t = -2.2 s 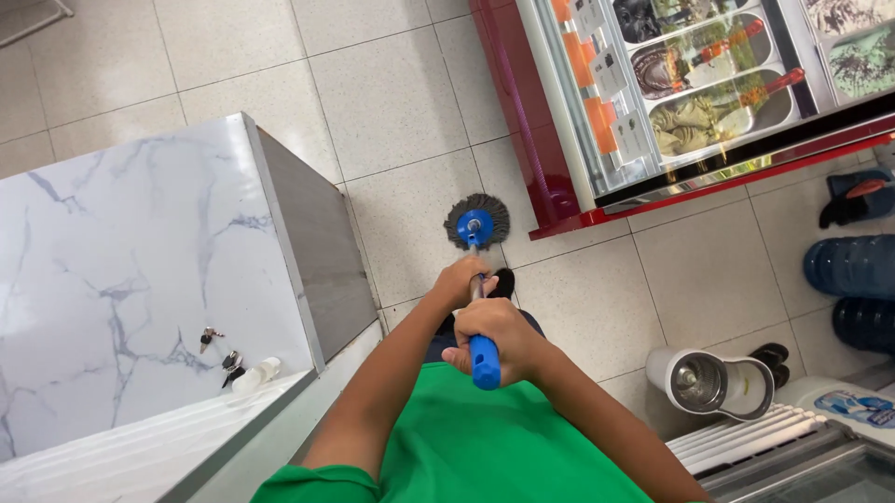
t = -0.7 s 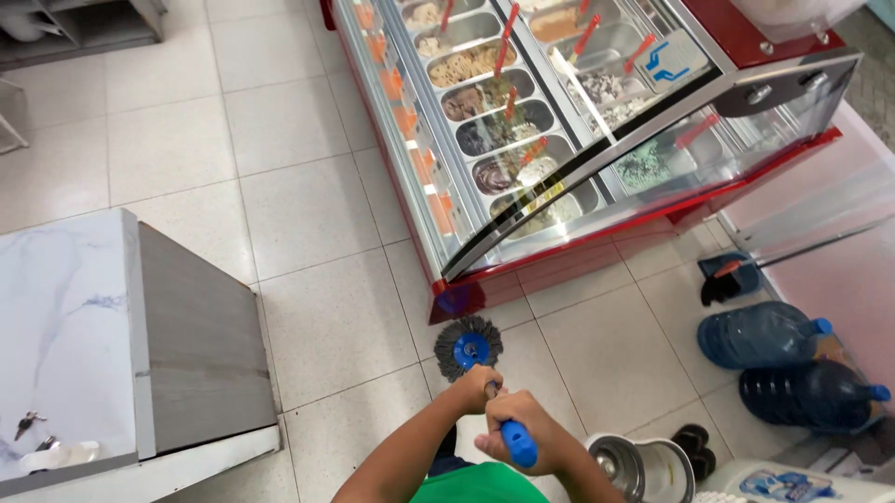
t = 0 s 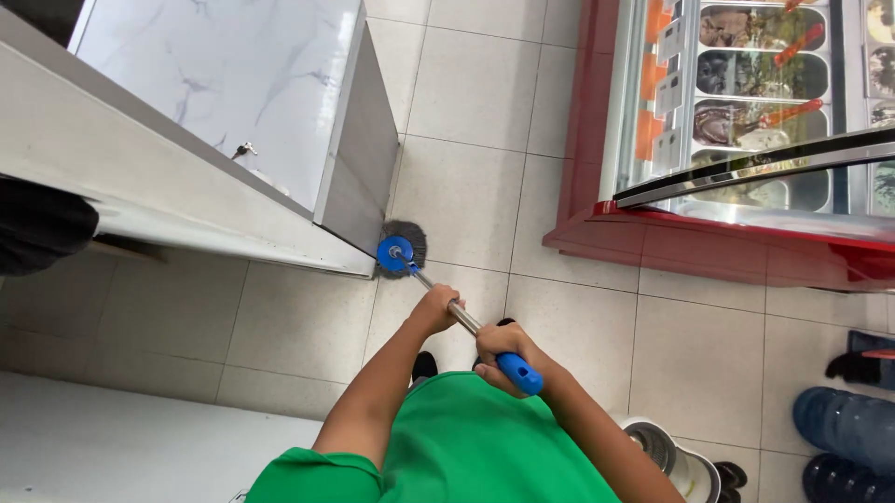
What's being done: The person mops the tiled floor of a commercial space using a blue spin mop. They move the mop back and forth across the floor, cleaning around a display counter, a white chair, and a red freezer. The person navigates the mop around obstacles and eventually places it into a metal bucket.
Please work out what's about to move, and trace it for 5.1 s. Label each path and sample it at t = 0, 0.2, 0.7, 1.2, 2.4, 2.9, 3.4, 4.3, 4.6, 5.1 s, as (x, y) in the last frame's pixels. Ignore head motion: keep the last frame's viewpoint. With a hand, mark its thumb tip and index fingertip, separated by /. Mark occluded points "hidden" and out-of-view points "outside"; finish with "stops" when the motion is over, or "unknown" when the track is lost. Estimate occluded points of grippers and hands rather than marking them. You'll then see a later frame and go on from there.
blue spin mop with metal pole: (456, 310) (491, 311) (635, 336) (538, 318) (201, 436) (105, 377) (10, 344) outside outside outside
left hand: (464, 303)/(452, 307) (501, 307)/(489, 311) (641, 354)/(621, 348) (549, 320)/(542, 323) (261, 379)/(264, 395) (179, 355)/(182, 349) (73, 331)/(67, 329) outside outside outside
right hand: (470, 365)/(500, 372) (518, 358)/(548, 373) (630, 367)/(653, 384) (513, 381)/(537, 377) outside (31, 451)/(48, 437) outside outside outside outside

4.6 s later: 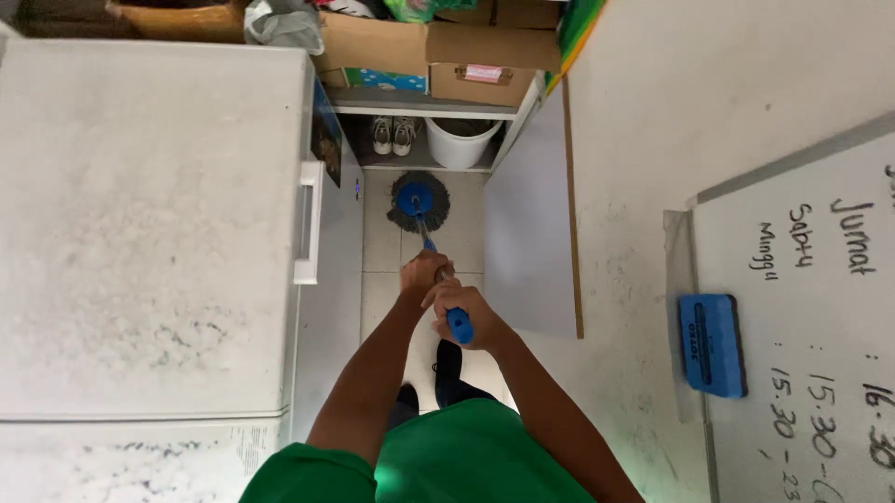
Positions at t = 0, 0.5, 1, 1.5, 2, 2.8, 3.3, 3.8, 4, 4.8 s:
blue spin mop with metal pole: (442, 275) (452, 304) (465, 381) (438, 443) (448, 482) outside outside outside outside outside
left hand: (440, 270)/(446, 270) (461, 291)/(455, 297) (478, 368)/(470, 376) (455, 414)/(437, 421) (466, 457)/(453, 454) outside outside outside outside outside
right hand: (428, 321)/(448, 326) (449, 355)/(472, 362) (445, 457)/(468, 468) outside outside outside outside outside outside outside

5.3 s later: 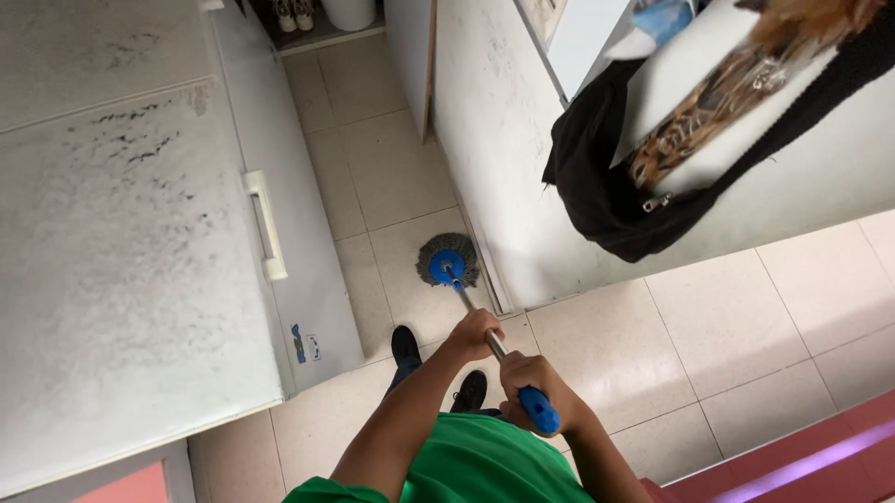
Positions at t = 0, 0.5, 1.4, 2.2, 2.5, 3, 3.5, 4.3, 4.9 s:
blue spin mop with metal pole: (492, 340) (452, 353) (408, 442) outside outside outside outside outside outside
left hand: (496, 336)/(491, 345) (453, 339)/(444, 347) (428, 421)/(415, 424) outside outside outside outside outside outside
right hand: (499, 408)/(520, 407) (474, 409)/(501, 414) outside outside outside outside outside outside outside

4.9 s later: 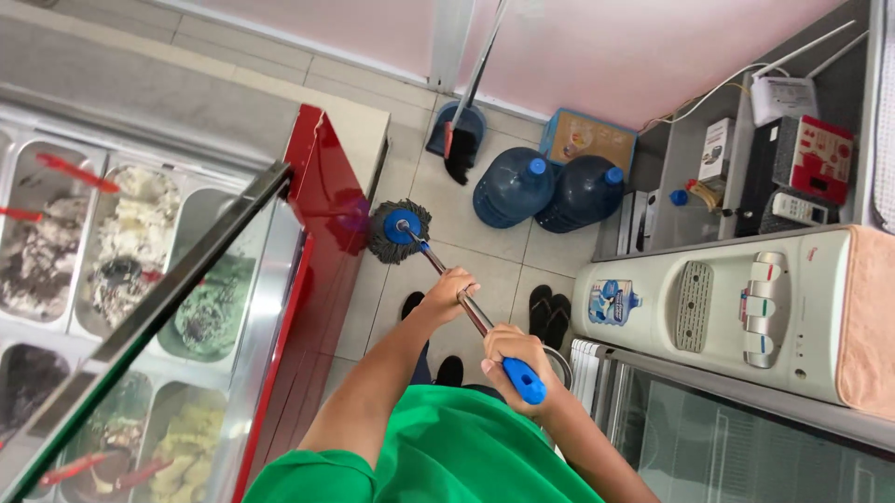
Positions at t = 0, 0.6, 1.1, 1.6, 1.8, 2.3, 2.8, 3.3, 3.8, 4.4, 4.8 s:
blue spin mop with metal pole: (466, 302) (476, 217) (583, 263) (638, 291) (597, 276) (511, 282) (567, 333) (508, 315) (574, 387) (550, 444) (498, 410)
left hand: (479, 286)/(467, 297) (482, 221)/(468, 229) (571, 272)/(552, 279) (616, 313)/(600, 313) (579, 293)/(563, 294) (496, 286)/(481, 293) (563, 354)/(546, 350) (495, 313)/(479, 316) (543, 364)/(533, 364) (525, 411)/(514, 408) (473, 374)/(465, 371)
right hand: (480, 360)/(497, 376) (484, 239)/(509, 258) (654, 282)/(671, 309) (706, 302)/(711, 325) (647, 295)/(667, 319) (569, 314)/(589, 344) (566, 356)/(581, 378) (543, 376)/(562, 388) (649, 476)/(662, 502) outside outside

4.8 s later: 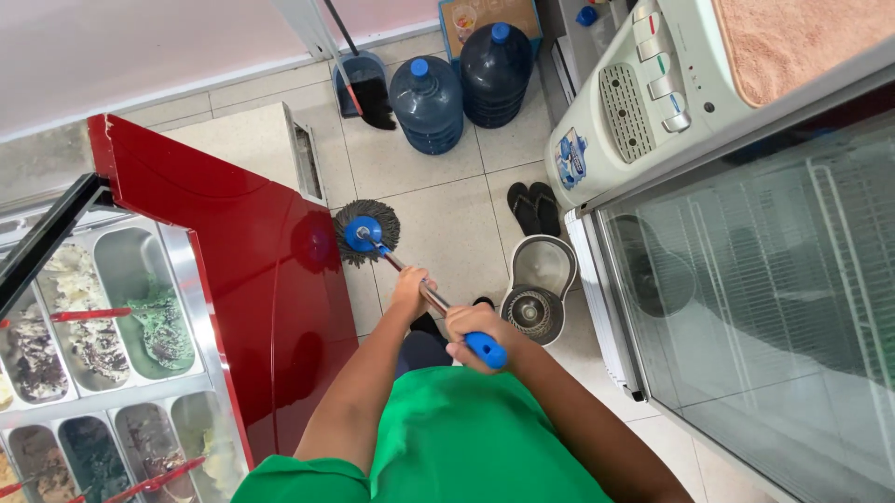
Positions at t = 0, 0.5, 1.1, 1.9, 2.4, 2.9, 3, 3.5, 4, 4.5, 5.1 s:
blue spin mop with metal pole: (427, 292) (517, 314) (377, 363) (466, 430) (431, 433) (538, 470) (580, 488) outside outside outside outside
left hand: (433, 281)/(425, 281) (532, 307)/(518, 312) (398, 344)/(394, 343) (498, 394)/(481, 397) (449, 393)/(444, 394) (531, 414)/(519, 419) (571, 430)/(554, 442) (563, 462)/(551, 477) (487, 483)/(479, 488) outside outside
right hand: (443, 344)/(474, 351) (520, 370)/(557, 389) (366, 438)/(400, 444) outside outside outside outside outside outside outside outside

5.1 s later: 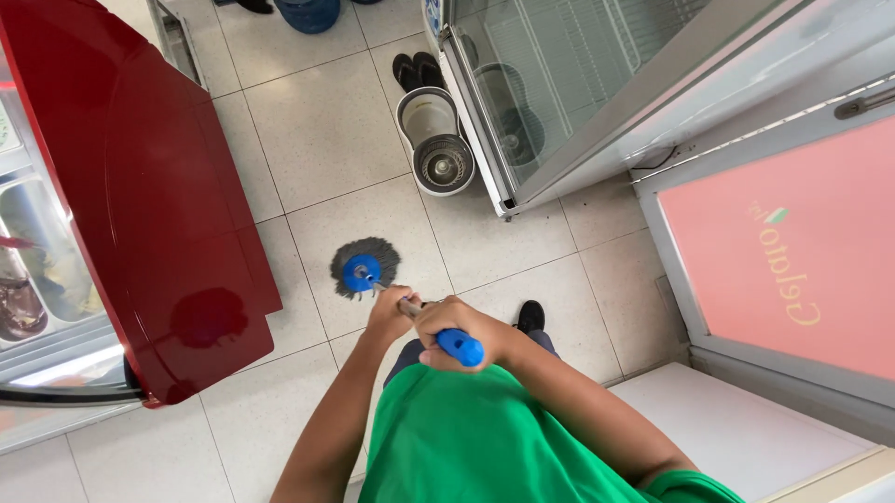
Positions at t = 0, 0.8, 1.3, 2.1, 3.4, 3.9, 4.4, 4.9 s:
blue spin mop with metal pole: (407, 306) (665, 300) (738, 308) (608, 306) (716, 310) (511, 342) (596, 330) (719, 311)
left hand: (418, 299)/(406, 308) (631, 298)/(617, 305) (712, 308)/(694, 309) (570, 297)/(559, 311) (685, 313)/(662, 317) (486, 333)/(478, 344) (574, 321)/(565, 328) (703, 307)/(686, 308)
right hand: (413, 356)/(448, 355) (782, 343)/(802, 362) (769, 368)/(797, 376) (717, 367)/(731, 360) (791, 382)/(812, 386) (600, 396)/(622, 390) (690, 388)/(721, 391) (743, 358)/(773, 369)

